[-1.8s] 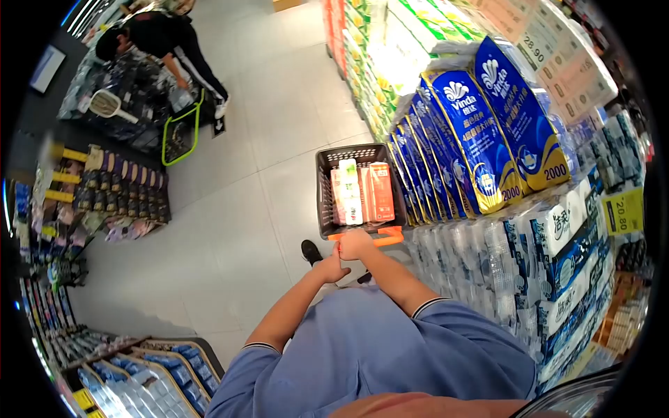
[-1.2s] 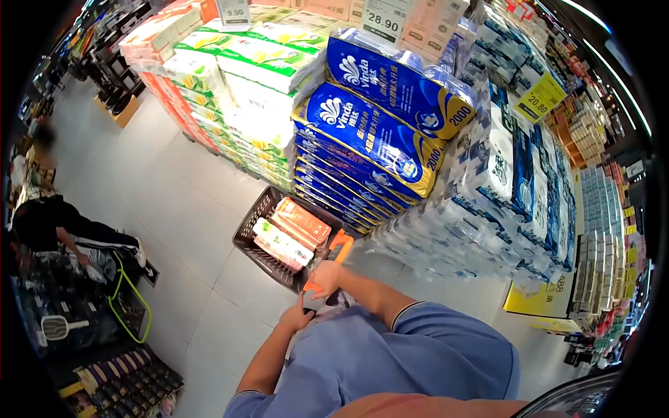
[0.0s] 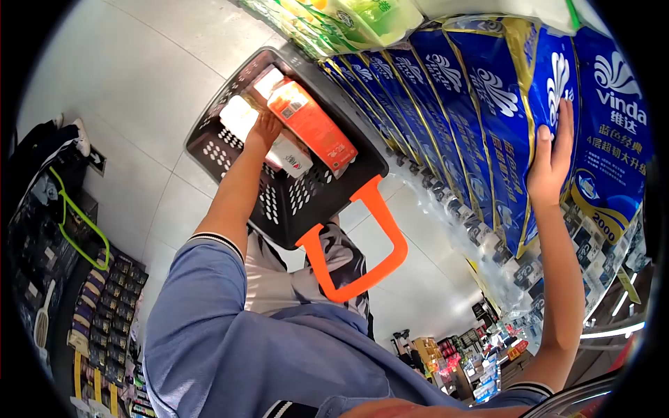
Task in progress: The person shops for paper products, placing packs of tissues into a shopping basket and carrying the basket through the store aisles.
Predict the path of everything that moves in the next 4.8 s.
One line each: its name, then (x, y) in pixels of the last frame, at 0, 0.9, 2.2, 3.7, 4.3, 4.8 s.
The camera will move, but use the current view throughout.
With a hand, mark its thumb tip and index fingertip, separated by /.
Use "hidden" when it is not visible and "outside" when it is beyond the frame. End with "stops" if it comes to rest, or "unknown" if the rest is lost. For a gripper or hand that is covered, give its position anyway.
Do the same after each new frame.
black shopping basket with orange handle: (287, 149) (287, 149) (287, 149) (287, 149) (277, 137) (277, 136)
green and white tissue pack: (267, 137) (251, 167) outside outside outside outside
left hand: (270, 139)/(279, 122) (254, 238)/(220, 185) outside outside (365, 302)/(361, 256) (357, 286)/(353, 268)
right hand: (546, 127)/(562, 103) (554, 143)/(580, 124) (550, 131)/(577, 114) (547, 128)/(575, 111) (558, 142)/(582, 124) (554, 137)/(576, 118)

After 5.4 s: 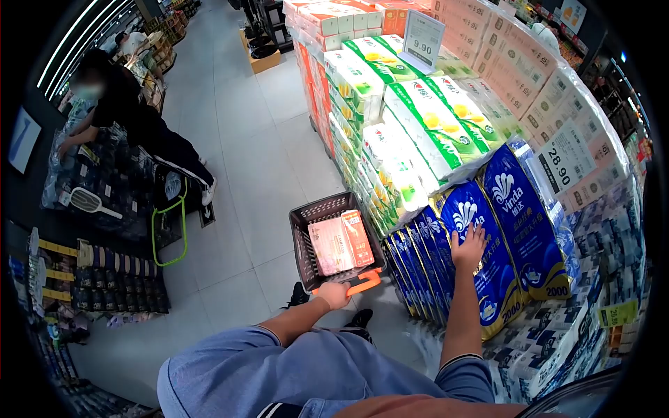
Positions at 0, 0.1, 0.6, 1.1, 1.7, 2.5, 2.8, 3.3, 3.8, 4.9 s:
black shopping basket with orange handle: (336, 243) (334, 237) (326, 211) (318, 196) (324, 196) (324, 198) (324, 198) (323, 207) (323, 238) (311, 298)
left hand: (349, 296)/(345, 292) (346, 287)/(341, 284) (336, 247)/(328, 245) (338, 228)/(324, 223) (333, 225)/(322, 221) (330, 223)/(318, 221) (328, 223)/(318, 221) (333, 252)/(325, 251) (294, 306)/(293, 298) (278, 348)/(278, 340)
right hand: (456, 233)/(473, 224) (456, 233)/(473, 224) (448, 235)/(473, 221) (449, 233)/(473, 220) (450, 233)/(474, 223) (451, 234)/(474, 223) (452, 234)/(475, 224) (453, 233)/(476, 223) (444, 239)/(466, 228) (283, 404)/(290, 404)

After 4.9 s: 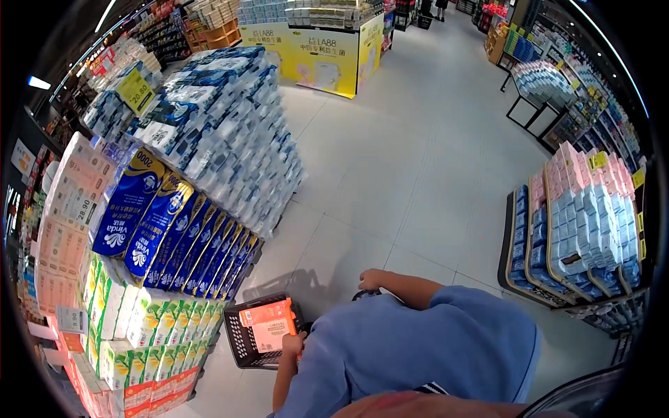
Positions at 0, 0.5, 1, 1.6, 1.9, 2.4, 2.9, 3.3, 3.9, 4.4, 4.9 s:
black shopping basket with orange handle: (263, 331) (312, 284) (330, 213) (339, 169) (344, 149) (341, 128) (334, 114) (327, 97) (319, 80) (312, 76) (301, 72)
left hand: (304, 333)/(300, 337) (340, 311)/(333, 313) (350, 244)/(342, 247) (341, 216)/(334, 217) (339, 188)/(334, 188) (348, 158)/(340, 158) (342, 139)/(335, 140) (340, 115)/(334, 118) (339, 87)/(331, 91) (330, 87)/(328, 92) (321, 75)/(321, 81)
right hand: (359, 288)/(363, 280) (446, 279)/(451, 278) (427, 265)/(430, 265) (386, 213)/(392, 214) (358, 195)/(357, 186) (359, 162)/(359, 164) (351, 142)/(352, 144) (351, 121)/(350, 124) (349, 94)/(348, 97) (339, 79)/(338, 81) (332, 73)/(333, 76)

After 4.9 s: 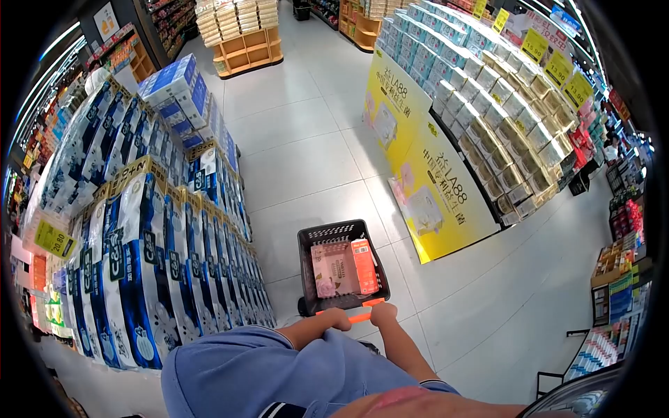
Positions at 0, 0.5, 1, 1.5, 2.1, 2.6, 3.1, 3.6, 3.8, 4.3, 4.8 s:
black shopping basket with orange handle: (342, 268) (327, 233) (316, 196) (302, 180) (281, 164) (272, 155) (264, 136) (256, 132) (257, 131) (260, 136) (257, 141)
left hand: (343, 327)/(340, 325) (340, 289)/(335, 288) (333, 247)/(322, 248) (320, 226)/(312, 227) (304, 199)/(297, 203) (297, 180)/(291, 186) (288, 160)/(280, 165) (282, 146)/(274, 154) (282, 149)/(274, 155) (282, 152)/(275, 158) (263, 154)/(263, 163)
right hand: (375, 315)/(376, 313) (371, 277)/(372, 276) (353, 232)/(353, 232) (340, 207)/(340, 208) (328, 184)/(322, 185) (320, 171)/(319, 173) (301, 148)/(302, 150) (293, 136)/(295, 138) (293, 135)/(294, 138) (297, 146)/(298, 147) (293, 137)/(301, 139)

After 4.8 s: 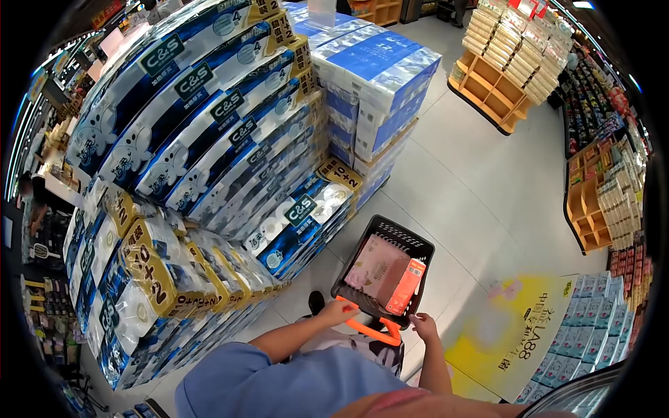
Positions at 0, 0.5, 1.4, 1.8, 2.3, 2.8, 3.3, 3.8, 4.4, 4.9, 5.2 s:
black shopping basket with orange handle: (384, 272) (385, 272) (390, 268) (387, 268) (386, 268) (387, 267) (387, 268) (386, 268) (399, 257) (387, 268) (375, 276)
left hand: (360, 313)/(352, 312) (346, 260)/(329, 255) (353, 254)/(344, 254) (354, 254)/(346, 258) (355, 255)/(348, 258) (355, 255)/(348, 257) (355, 255)/(348, 258) (355, 254)/(348, 257) (377, 248)/(369, 241) (271, 354)/(266, 353) (259, 338)/(256, 338)
right hand: (409, 317)/(415, 317) (416, 271)/(426, 275) (419, 267)/(426, 277) (420, 269)/(427, 276) (419, 266)/(426, 276) (420, 266)/(426, 276) (419, 266)/(427, 276) (420, 266)/(427, 275) (415, 274)/(416, 271) (381, 310)/(392, 309) (376, 323)/(382, 321)

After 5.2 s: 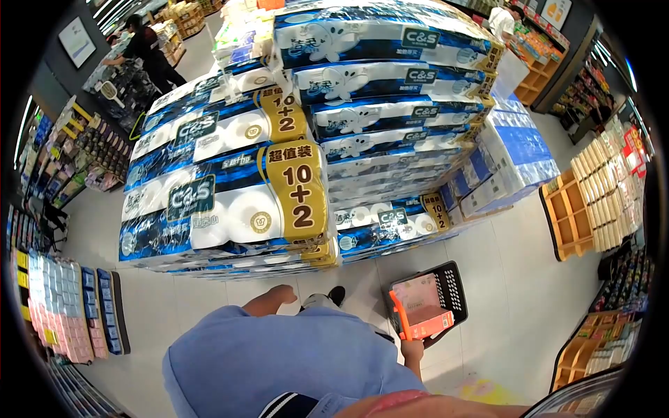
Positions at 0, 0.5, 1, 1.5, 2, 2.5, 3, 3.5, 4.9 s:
black shopping basket with orange handle: (426, 304) (435, 308) (454, 308) (466, 304) (448, 327) (421, 339) (417, 339) (417, 332) (417, 340)
left hand: (295, 298)/(290, 297) (366, 298)/(359, 296) (409, 297)/(402, 293) (438, 296)/(429, 291) (428, 290)/(424, 285) (421, 290)/(424, 289) (430, 288)/(434, 295) (433, 297)/(448, 302) (436, 297)/(452, 316)
right hand: (405, 341)/(408, 342) (406, 341)/(408, 346) (414, 333)/(416, 335) (423, 325)/(422, 332) (416, 296)/(405, 306) (403, 296)/(397, 299) (403, 308)/(393, 315) (386, 318)/(371, 337) (396, 328)/(376, 347)

